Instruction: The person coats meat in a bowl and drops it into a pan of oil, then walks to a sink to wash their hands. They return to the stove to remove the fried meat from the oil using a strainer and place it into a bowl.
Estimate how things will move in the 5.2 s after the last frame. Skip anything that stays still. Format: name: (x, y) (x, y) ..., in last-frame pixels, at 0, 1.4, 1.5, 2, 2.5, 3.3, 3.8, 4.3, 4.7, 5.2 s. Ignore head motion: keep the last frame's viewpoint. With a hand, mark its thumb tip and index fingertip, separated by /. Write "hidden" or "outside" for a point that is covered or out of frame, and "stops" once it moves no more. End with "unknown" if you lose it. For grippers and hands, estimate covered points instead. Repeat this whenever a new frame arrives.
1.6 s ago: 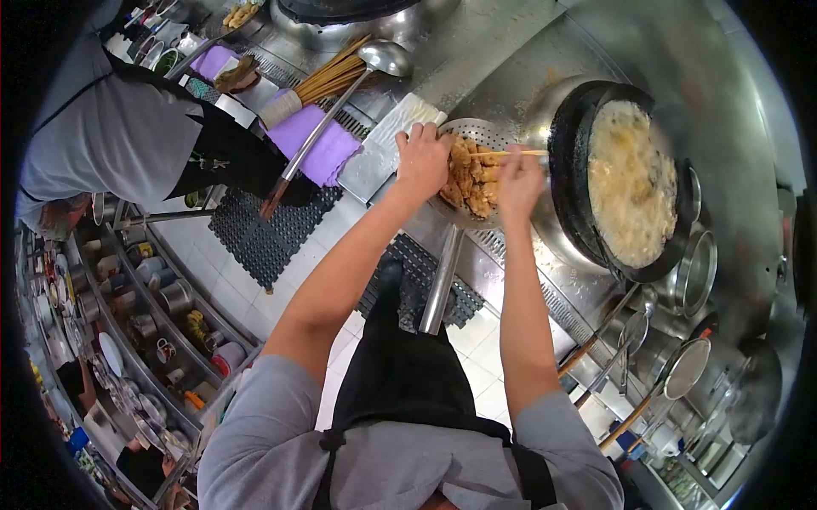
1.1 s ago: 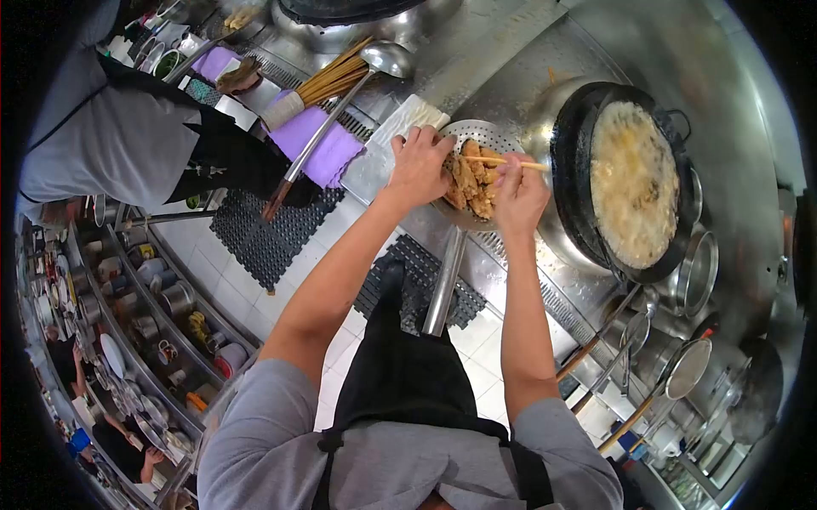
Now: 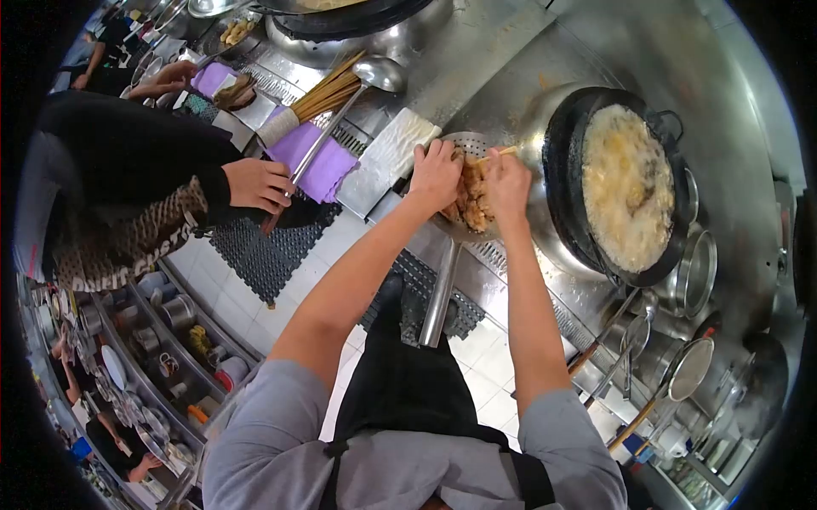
wooden chopstick: (493, 156) (517, 200) (500, 204) (530, 194) (515, 179) (640, 353) hidden hidden hidden hidden
left hand: (454, 180)/(458, 162) (468, 218)/(477, 195) (471, 228)/(478, 206) (482, 232)/(480, 210) (486, 220)/(485, 201) (366, 331)/(364, 324) (432, 345)/(434, 338) (505, 415)/(509, 406) (584, 441)/(587, 432) (626, 432)/(620, 437)
right hand: (493, 152)/(493, 155) (511, 204)/(511, 201) (501, 210)/(498, 211) (535, 194)/(533, 194) (514, 180)/(513, 179) (651, 368)/(658, 365) (515, 447)/(515, 438) (570, 441)/(565, 443) (618, 430)/(614, 431) (622, 441)/(623, 440)

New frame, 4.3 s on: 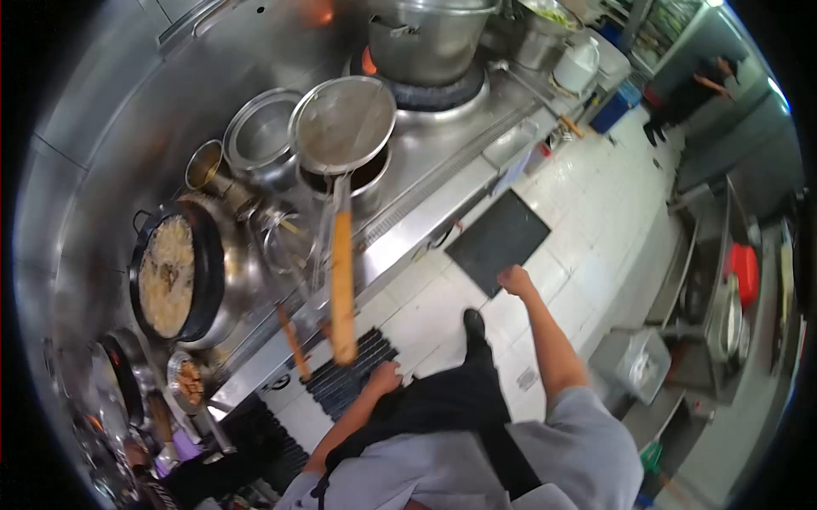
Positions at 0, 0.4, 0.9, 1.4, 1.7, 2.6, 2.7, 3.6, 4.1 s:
mesh strainer with metal handle: hidden hidden hidden hidden hidden (339, 184) (340, 183) (119, 299) (124, 323)
light blue cloth: (513, 173) (532, 157) (544, 159) (516, 182) (512, 183) hidden hidden hidden hidden
left hand: (402, 378)/(399, 368) (499, 258)/(492, 248) (516, 173)/(522, 183) (535, 250)/(527, 232) (386, 439)/(379, 433) (334, 479)/(334, 477) (327, 474)/(326, 472) (269, 465)/(270, 461) (295, 475)/(299, 477)
right hand: (496, 278)/(503, 281) (517, 184)/(520, 188) (532, 178)/(528, 177) (517, 198)/(521, 191) (471, 209)/(468, 206) (348, 232)/(359, 207) (355, 223)/(369, 208) (157, 314)/(146, 302) (163, 338)/(157, 321)

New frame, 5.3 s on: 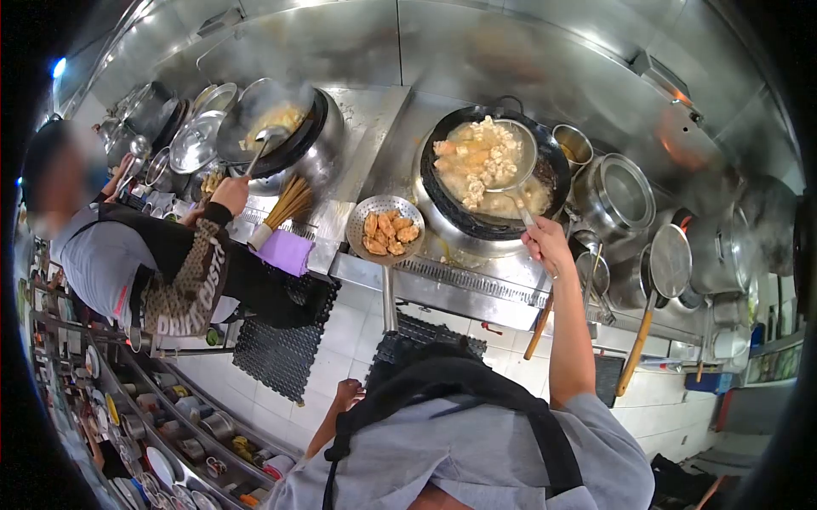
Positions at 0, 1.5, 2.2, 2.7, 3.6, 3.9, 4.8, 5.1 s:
mesh strainer with wooden handle: (664, 278) (664, 278) (664, 278) (664, 278) (483, 124) (441, 121) (453, 136) (474, 167)
mesh strainer with metal handle: (506, 168) (546, 171) (590, 182) (677, 241) (661, 227) (659, 281) stops
left hand: (361, 385)/(361, 384) (368, 374)/(369, 369) (490, 354)/(497, 354) (617, 344)/(615, 347) (457, 260)/(452, 229) (407, 271)/(404, 245) (419, 235)/(415, 212) (445, 242)/(445, 234)
right hand: (530, 227)/(525, 229) (571, 267)/(579, 242) (602, 269)/(598, 255) (665, 312)/(662, 304) (655, 306)/(660, 290) (645, 325)/(643, 323) (609, 322)/(610, 322) (618, 330)/(619, 327)

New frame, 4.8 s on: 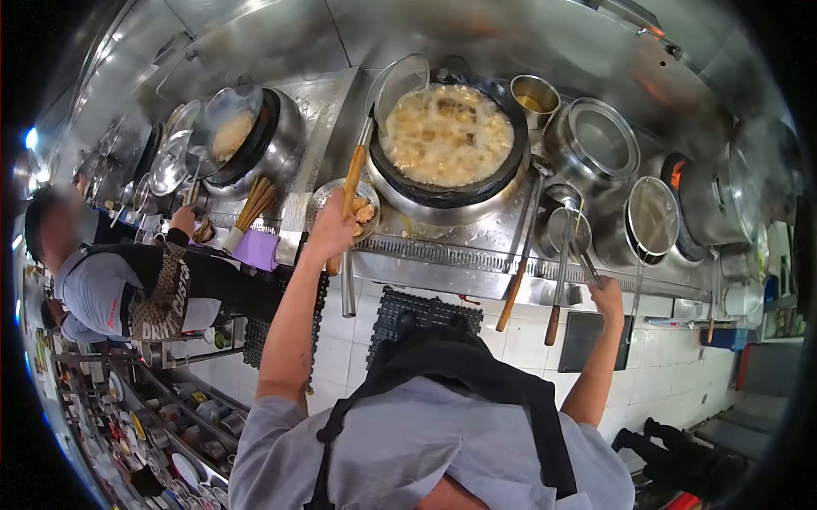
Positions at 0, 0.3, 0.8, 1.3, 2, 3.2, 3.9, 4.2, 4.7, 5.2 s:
mesh strainer with wooden handle: (383, 108) (407, 136) (412, 141) (392, 146) (388, 147) (392, 145) (394, 145) (392, 148) (391, 144) (384, 147)
metal tongs: (586, 261) (596, 265) (602, 239) (488, 144) (470, 104) (462, 97) (438, 132) (455, 93) (432, 126) (465, 102)
batch of fried meat pieces: hidden hidden (440, 120) (415, 122) (402, 124) (398, 124) (395, 125) stops
left hand: (349, 217)/(344, 194) (368, 220)/(371, 212) (356, 232)/(367, 219) (339, 253)/(347, 234) (330, 250)/(337, 241) stops
right hand: (591, 285)/(594, 284) (600, 294)/(603, 291) (609, 271)/(617, 263) (510, 167)/(516, 155) (493, 125)/(496, 117) (482, 109)/(488, 101) (454, 137)/(453, 131) (482, 108)/(483, 98) (454, 136)/(450, 133) (487, 118)/(489, 107)

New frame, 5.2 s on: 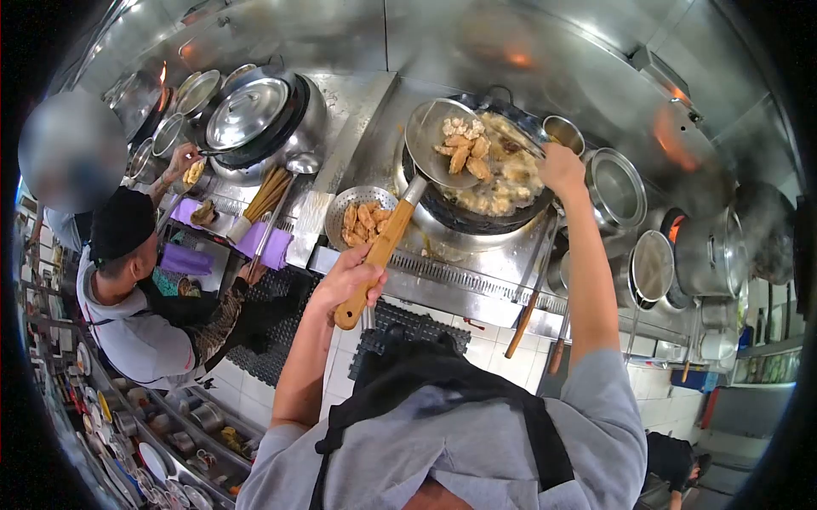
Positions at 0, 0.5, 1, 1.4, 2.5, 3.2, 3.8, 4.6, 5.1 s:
mesh strainer with wooden handle: (429, 166) (434, 168) (430, 168) (430, 164) (442, 101) (464, 145) (414, 123) (399, 143) (382, 145)
mesh strainer with metal handle: (650, 277) (650, 277) (650, 277) (650, 277) (650, 277) (660, 280) (529, 140) (525, 154) (495, 155)
metal tongs: (521, 140) (512, 153) (514, 144) (526, 141) (627, 254) (585, 302) hidden hidden hidden
batch of fried meat pieces: (465, 149) (471, 155) (470, 154) (471, 153) (492, 88) (488, 131) (436, 109) (422, 131) (408, 129)
left hand: (381, 269)/(388, 257) (383, 274)/(391, 259) (375, 274)/(382, 261) (373, 272)/(381, 259) (356, 222)/(368, 200) (399, 269)/(409, 247) (360, 254)/(366, 236) (350, 266)/(360, 249) (337, 274)/(347, 259)
right hand: (542, 162)/(542, 151) (538, 168)/(537, 162) (533, 169)/(536, 159) (544, 166)/(544, 154) (637, 273)/(642, 272) (636, 339)/(636, 335) (559, 207)/(559, 197) (554, 242)/(550, 224) (540, 222)/(534, 219)

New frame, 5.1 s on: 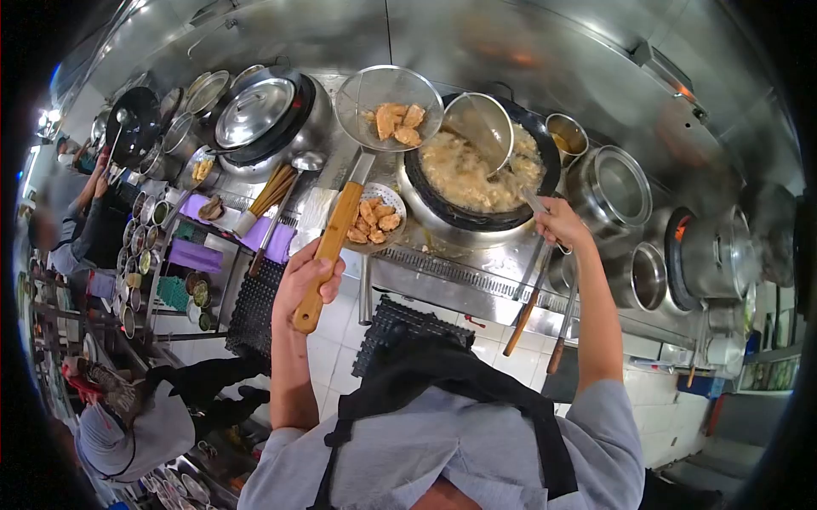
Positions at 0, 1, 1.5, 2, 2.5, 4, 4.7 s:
mesh strainer with wooden handle: (374, 138) (382, 136) (362, 143) (360, 148) (370, 151) (360, 133) (359, 140)
mesh strainer with metal handle: (488, 148) (492, 171) (483, 170) (467, 172) (498, 160) (475, 157) (503, 145)
batch of fried meat pieces: (398, 122) (405, 121) (385, 127) (384, 131) (392, 136) (381, 117) (380, 125)
left hand: (328, 260)/(340, 247) (333, 258)/(344, 243) (319, 262)/(330, 249) (315, 267)/(326, 248) (329, 272)/(338, 252) (305, 255)/(317, 239) (310, 257)/(323, 245)
right hand: (537, 216)/(531, 214) (543, 266)/(543, 243) (533, 254)/(526, 245) (521, 250)/(514, 244) (546, 253)/(539, 243) (520, 244)/(513, 231) (544, 249)/(542, 231)

